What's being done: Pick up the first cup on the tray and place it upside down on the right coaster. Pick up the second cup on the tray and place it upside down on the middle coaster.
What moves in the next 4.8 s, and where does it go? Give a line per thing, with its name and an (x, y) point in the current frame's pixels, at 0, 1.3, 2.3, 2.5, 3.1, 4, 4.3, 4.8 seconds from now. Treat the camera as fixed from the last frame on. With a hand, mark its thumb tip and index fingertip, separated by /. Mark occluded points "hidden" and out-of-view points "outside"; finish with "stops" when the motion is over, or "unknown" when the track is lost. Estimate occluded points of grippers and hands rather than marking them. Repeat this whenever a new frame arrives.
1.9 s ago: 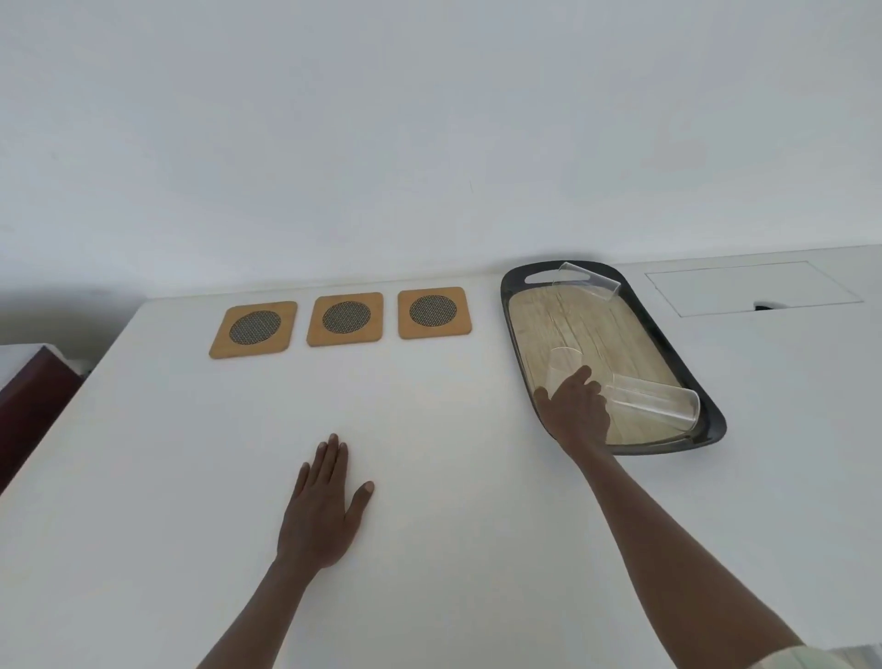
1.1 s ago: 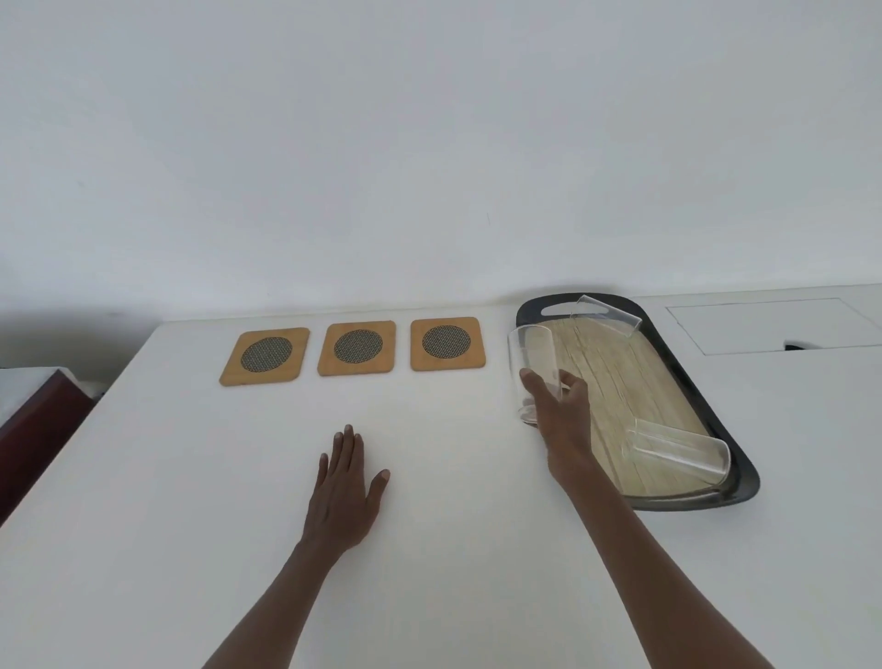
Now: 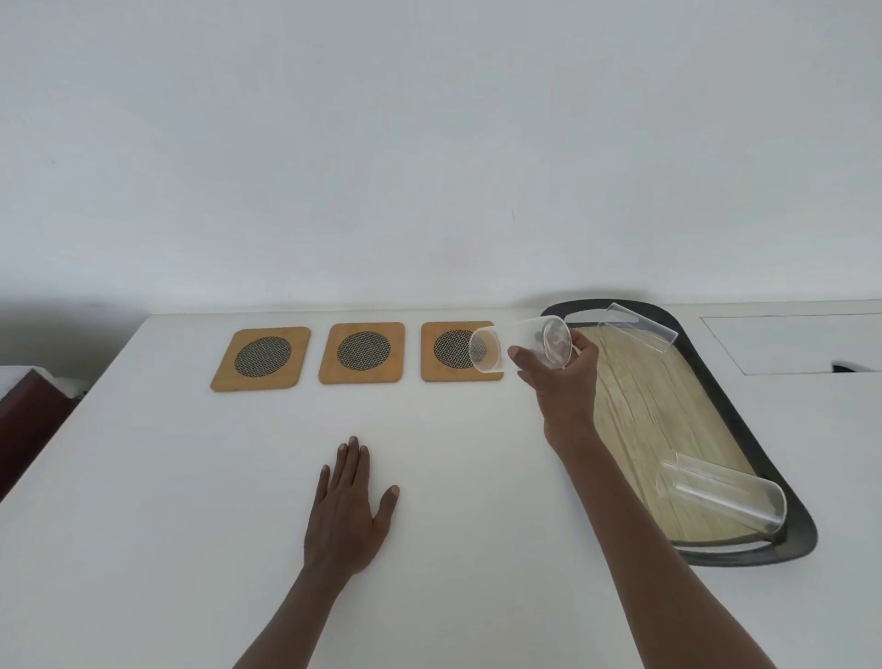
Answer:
clear drinking glass: (520, 345) (460, 323) stops
clear drinking glass: (724, 494) (724, 494) (724, 494) (724, 494) (724, 494) (716, 487) (713, 477) (708, 425)
left hand: (389, 487)/(358, 446) (390, 486)/(359, 445) (390, 487)/(360, 445) (388, 486)/(363, 447) (423, 485)/(406, 447) (486, 501)/(463, 457) stops
right hand: (510, 348)/(556, 336) (447, 326)/(480, 297) (501, 312)/(522, 301) (528, 379)/(525, 378) (645, 465)/(640, 458) (736, 531)/(716, 459) (704, 517)/(721, 457) (700, 453)/(728, 437)

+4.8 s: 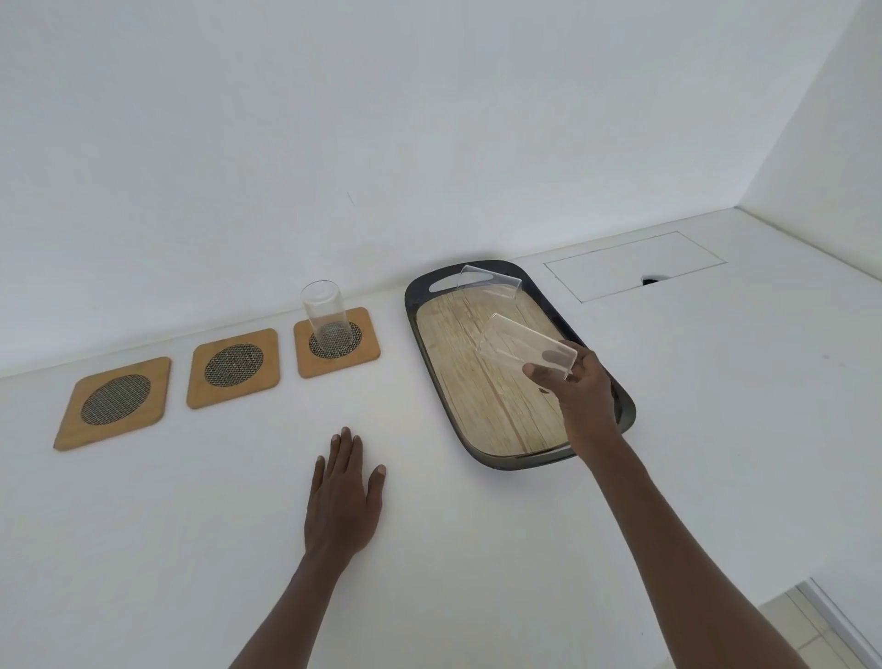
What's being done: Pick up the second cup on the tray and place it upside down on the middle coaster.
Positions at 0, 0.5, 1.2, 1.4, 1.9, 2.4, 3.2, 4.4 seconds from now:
clear drinking glass: (532, 346) (515, 353) (438, 348) (397, 347) (288, 352) (230, 332) (217, 343) (219, 341)
left hand: (376, 468)/(351, 437) (376, 468)/(351, 436) (353, 475)/(327, 443) (296, 479)/(266, 453) (195, 496)/(159, 475) stops
right hand: (526, 369)/(552, 352) (526, 359)/(534, 350) (443, 354)/(468, 325) (400, 353)/(430, 321) (278, 358)/(314, 319) (203, 342)/(254, 297) (193, 350)/(224, 307) (198, 333)/(245, 301)

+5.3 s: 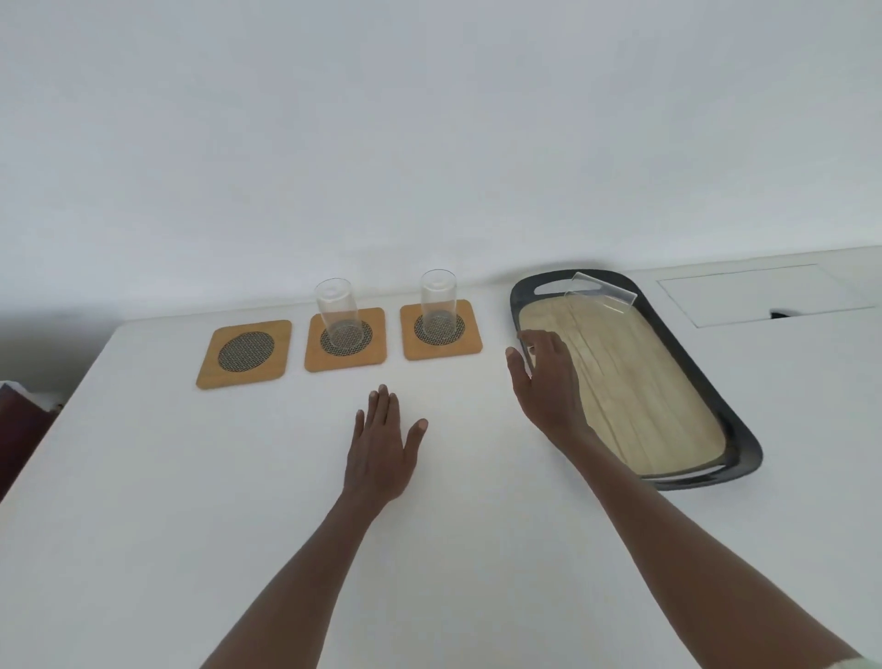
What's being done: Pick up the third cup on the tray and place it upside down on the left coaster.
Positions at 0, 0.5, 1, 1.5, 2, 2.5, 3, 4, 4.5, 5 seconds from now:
clear drinking glass: (602, 292) (602, 292) (602, 292) (595, 297) (586, 307) (568, 321) (558, 350) (526, 366) (429, 373) (332, 376)
left hand: (419, 420)/(388, 394) (493, 412)/(458, 384) (493, 417)/(458, 386) (491, 417)/(458, 385) (490, 416)/(459, 386) (489, 416)/(457, 387) (490, 417)/(457, 388) (447, 437)/(415, 406) (308, 451)/(274, 427) (233, 454)/(195, 430)
right hand: (515, 353)/(522, 341) (601, 328)/(610, 316) (610, 314)/(629, 283) (605, 324)/(614, 294) (589, 331)/(606, 301) (568, 338)/(590, 322) (576, 354)/(576, 349) (546, 364)/(549, 352) (445, 368)/(453, 354) (339, 373)/(364, 355)

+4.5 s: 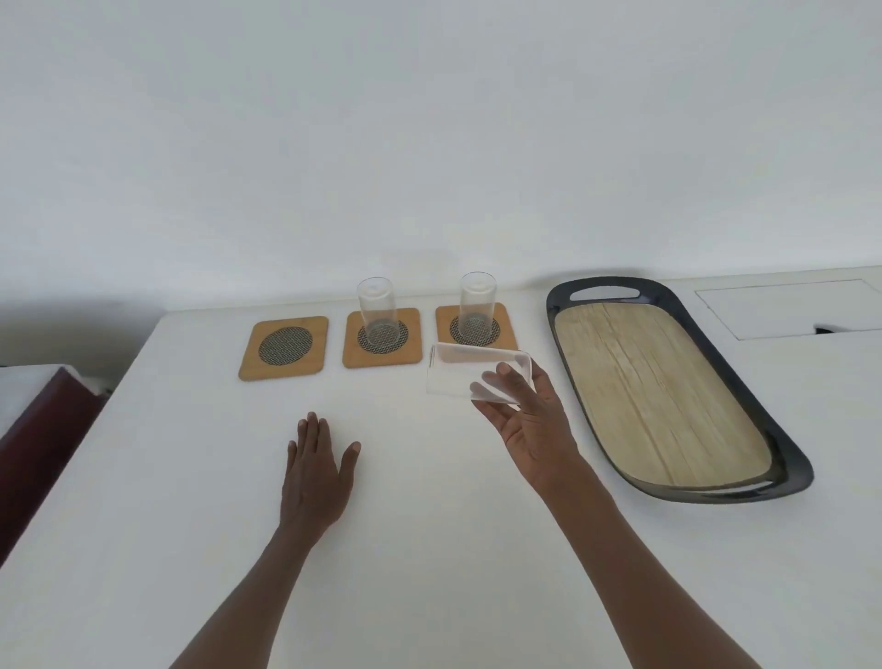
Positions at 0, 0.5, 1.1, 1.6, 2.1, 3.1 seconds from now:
clear drinking glass: (480, 374) (378, 372) (295, 330) (267, 314) (267, 320) (265, 321)
left hand: (351, 445)/(317, 421) (278, 444)/(240, 419) stops
right hand: (498, 369)/(502, 355) (392, 369)/(412, 353) (291, 317)/(334, 294) (252, 319)/(288, 282) (254, 325)/(278, 286) (238, 325)/(279, 285)

